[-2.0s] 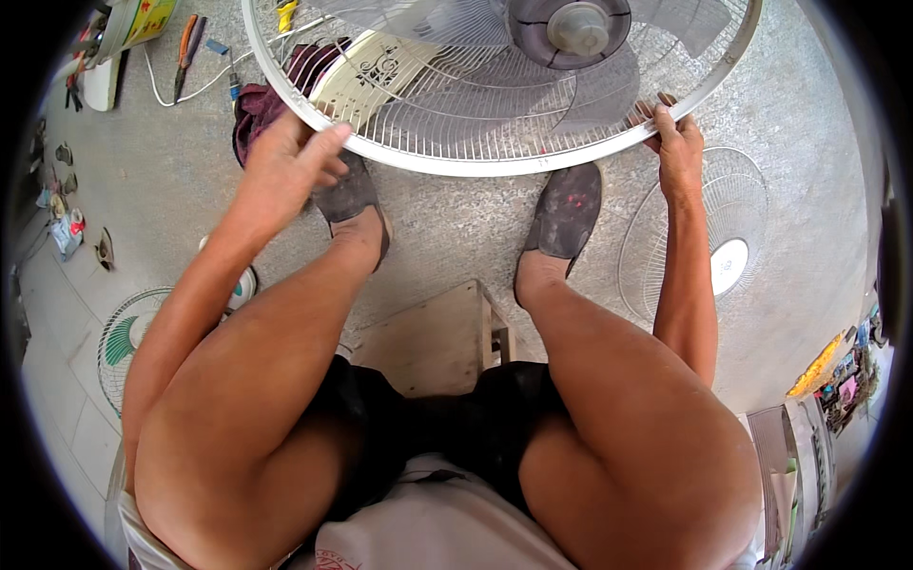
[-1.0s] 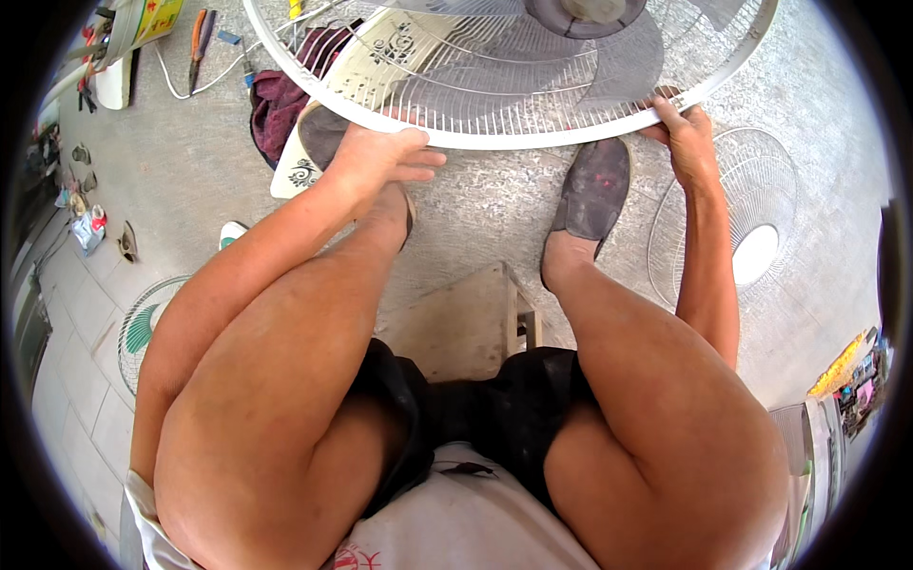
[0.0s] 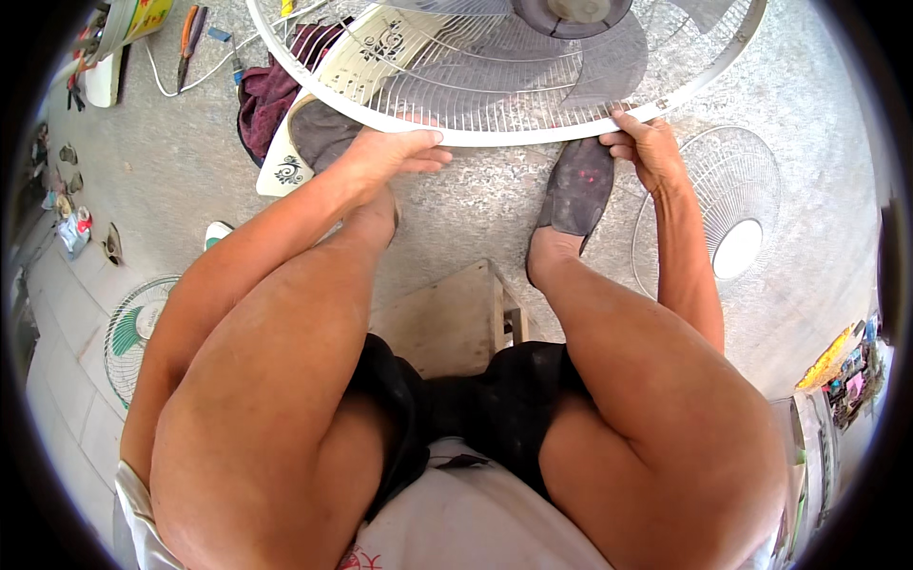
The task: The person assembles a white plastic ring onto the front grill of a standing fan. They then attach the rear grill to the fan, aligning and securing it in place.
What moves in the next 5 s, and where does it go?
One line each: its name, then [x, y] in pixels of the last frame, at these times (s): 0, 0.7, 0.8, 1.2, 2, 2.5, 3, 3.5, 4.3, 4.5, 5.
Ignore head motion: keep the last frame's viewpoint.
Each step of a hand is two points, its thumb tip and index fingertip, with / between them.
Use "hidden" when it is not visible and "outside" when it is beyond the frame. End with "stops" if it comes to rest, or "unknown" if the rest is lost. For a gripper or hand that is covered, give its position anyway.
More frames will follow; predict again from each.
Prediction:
left hand: [438, 132]/[439, 132] [359, 93]/[349, 89] [353, 99]/[346, 92] [359, 98]/[352, 90] [350, 99]/[349, 98] [327, 83]/[333, 74] [353, 97]/[358, 102] [425, 125]/[428, 140] [436, 138]/[441, 137] stops
right hand: [617, 113]/[611, 118] [619, 114]/[615, 120] [617, 113]/[613, 120] [617, 112]/[612, 118] [619, 112]/[614, 122] [618, 110]/[612, 122] [618, 112]/[614, 124] [603, 121]/[606, 131] [566, 134]/[558, 134] stops

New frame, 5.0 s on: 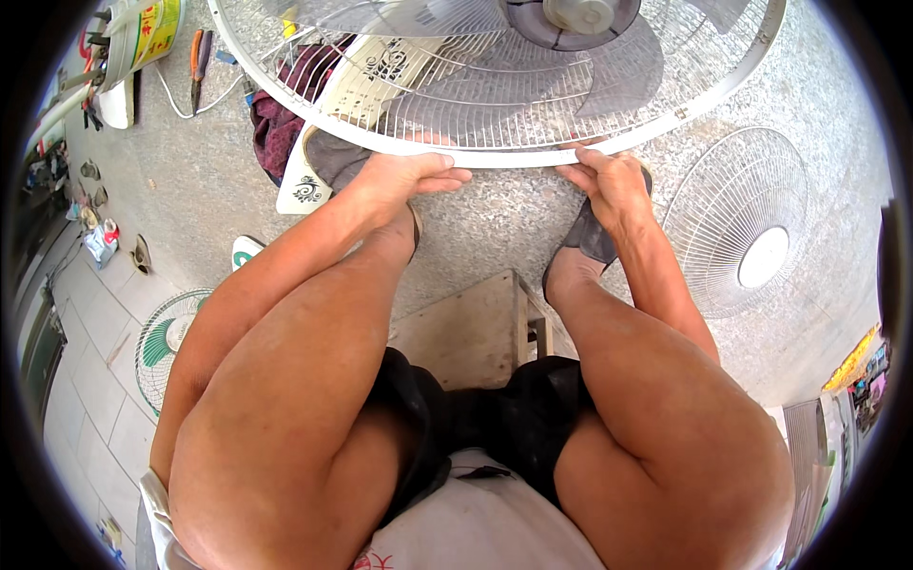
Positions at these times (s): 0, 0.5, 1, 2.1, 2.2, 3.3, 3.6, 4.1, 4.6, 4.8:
left hand: [447, 156]/[451, 149] [448, 152]/[449, 147] [448, 153]/[444, 144] [447, 161]/[443, 155] [446, 163]/[443, 156] [436, 139]/[439, 142] [466, 150]/[470, 151] [472, 150]/[481, 143] stops
right hand: [582, 148]/[576, 143] [581, 145]/[575, 142] [579, 142]/[574, 141] [583, 140]/[574, 140] [583, 140]/[574, 140] [580, 143]/[572, 139] [579, 142]/[573, 139] [570, 144]/[564, 143] [565, 146]/[556, 145] [561, 148]/[552, 146]

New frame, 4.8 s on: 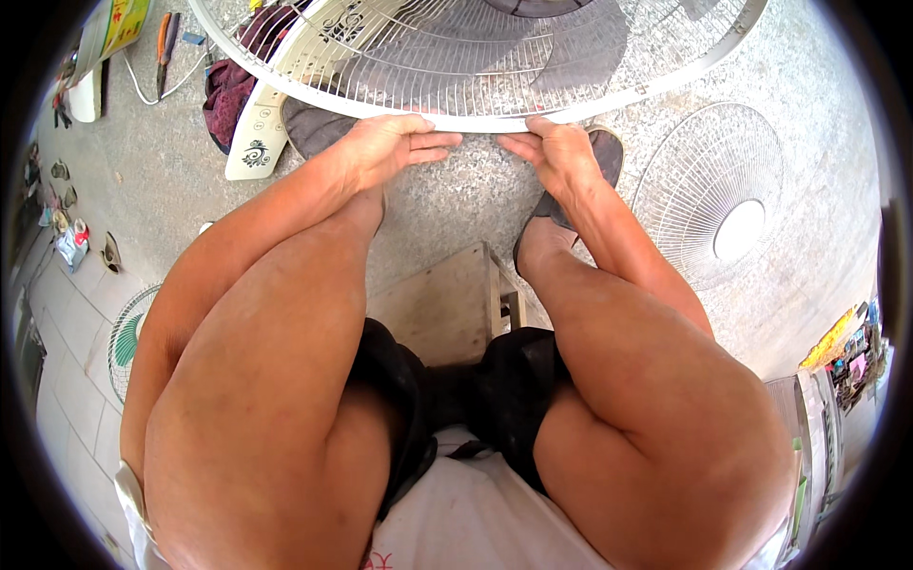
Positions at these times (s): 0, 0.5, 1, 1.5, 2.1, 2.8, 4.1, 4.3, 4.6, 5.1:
standing fan with white-rimmed wire grill and grey blades: [504, 31] [507, 30] [499, 39] [495, 38] [495, 41] [503, 41] [526, 41] stops
left hand: [431, 121]/[444, 121] [453, 121]/[459, 125] [466, 125]/[478, 129] [464, 120]/[472, 125] [465, 118]/[471, 122] [466, 115]/[474, 113] [464, 124]/[475, 122] stops
right hand: [531, 119]/[522, 117] [531, 117]/[523, 114] [530, 120]/[519, 119] [528, 118]/[519, 119] [530, 115]/[520, 118] [535, 115]/[525, 117] [554, 120]/[554, 120] [554, 119]/[552, 118] [552, 120]/[552, 119] [549, 120]/[545, 122]

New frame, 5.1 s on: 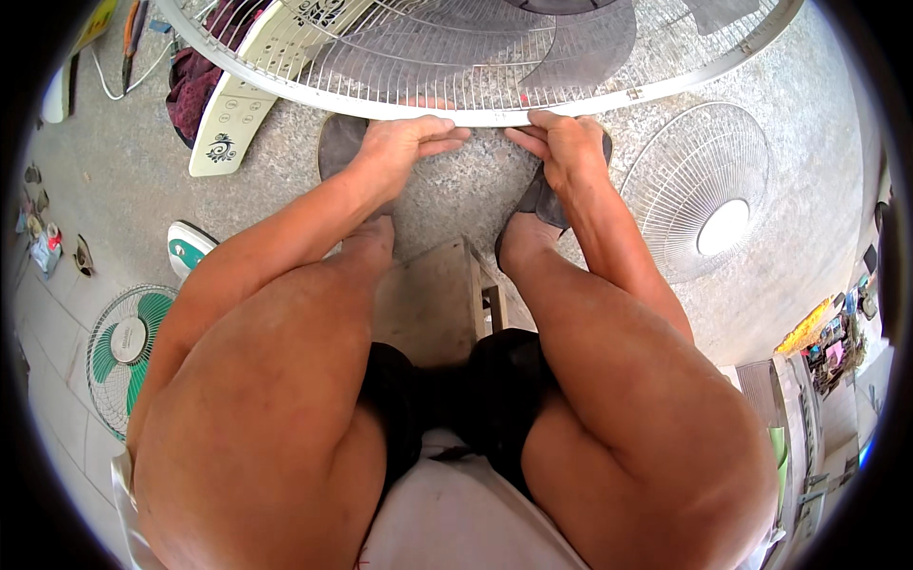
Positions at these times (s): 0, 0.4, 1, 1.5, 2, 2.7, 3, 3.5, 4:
standing fan with white-rimmed wire grill and grey blades: [516, 30] [513, 34] [518, 37] [520, 41] [525, 38] [516, 47] [514, 44] [498, 36] [512, 39]
left hand: [446, 120]/[449, 111] [438, 115]/[442, 105] [436, 111]/[439, 103] [438, 110]/[435, 98] [407, 112]/[409, 99] [440, 120]/[446, 110] [454, 115]/[458, 106] [409, 105]/[415, 98] [403, 104]/[407, 98]
right hand: [535, 112]/[530, 113] [528, 112]/[519, 116] [520, 116]/[512, 118] [519, 117]/[510, 117] [522, 113]/[513, 116] [518, 116]/[510, 115] [518, 116]/[509, 117] [504, 111]/[497, 113] [500, 116]/[490, 118]

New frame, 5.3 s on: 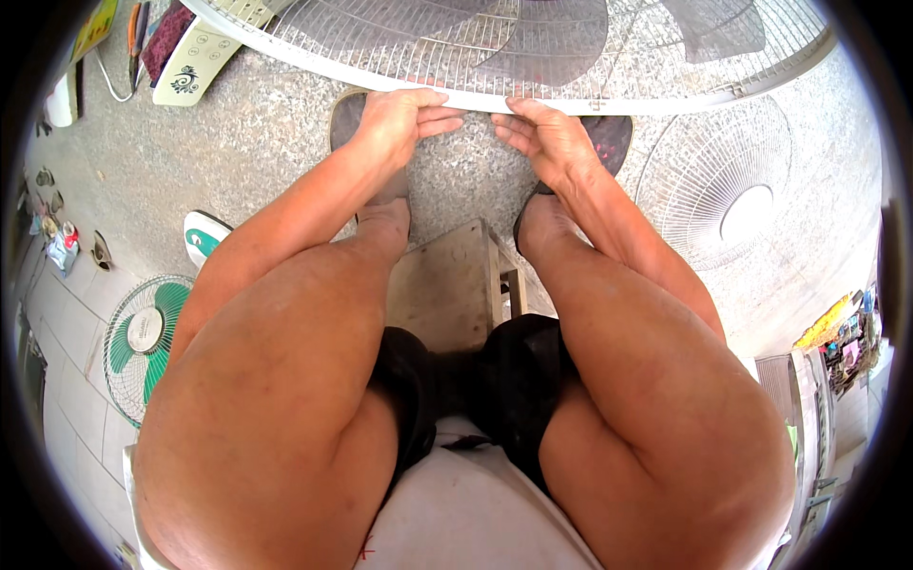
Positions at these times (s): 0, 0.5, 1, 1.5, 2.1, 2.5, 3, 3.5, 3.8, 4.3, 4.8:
standing fan with white-rimmed wire grill and grey blades: [521, 23] [512, 23] [518, 23] [518, 19] [514, 25] [512, 22] [513, 18] [518, 10] [518, 6] [517, 5] [494, 3]
left hand: [439, 91]/[438, 88] [440, 95]/[444, 94] [443, 98]/[446, 90] [463, 105]/[471, 104] [458, 98]/[462, 90] [457, 106]/[463, 100] [424, 98]/[433, 92] [407, 93]/[408, 91] [385, 90]/[391, 84] [385, 89]/[391, 78] [390, 90]/[398, 85]
right hand: [512, 100]/[506, 102] [511, 103]/[503, 105] [517, 103]/[509, 104] [520, 103]/[510, 104] [517, 103]/[507, 102] [519, 106]/[508, 108] [521, 105]/[510, 105] [526, 106]/[515, 108] [528, 107]/[516, 109] [534, 105]/[521, 110] [525, 104]/[514, 105]

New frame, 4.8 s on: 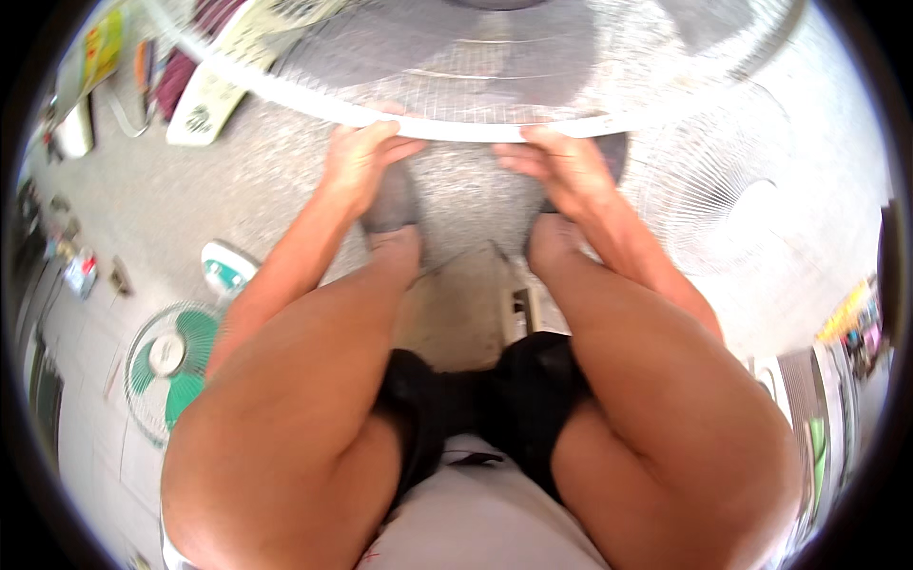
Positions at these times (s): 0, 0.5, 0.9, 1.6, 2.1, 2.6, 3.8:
standing fan with white-rimmed wire grill and grey blades: [488, 31] outside outside outside outside outside outside
left hand: [398, 122]/[405, 116] [380, 113]/[380, 111] outside outside outside outside outside
right hand: [525, 128]/[516, 129] [526, 141]/[516, 138] [567, 135]/[556, 138] [726, 158]/[720, 189] [738, 145]/[730, 181] [747, 142]/[739, 164] [784, 109]/[787, 128]

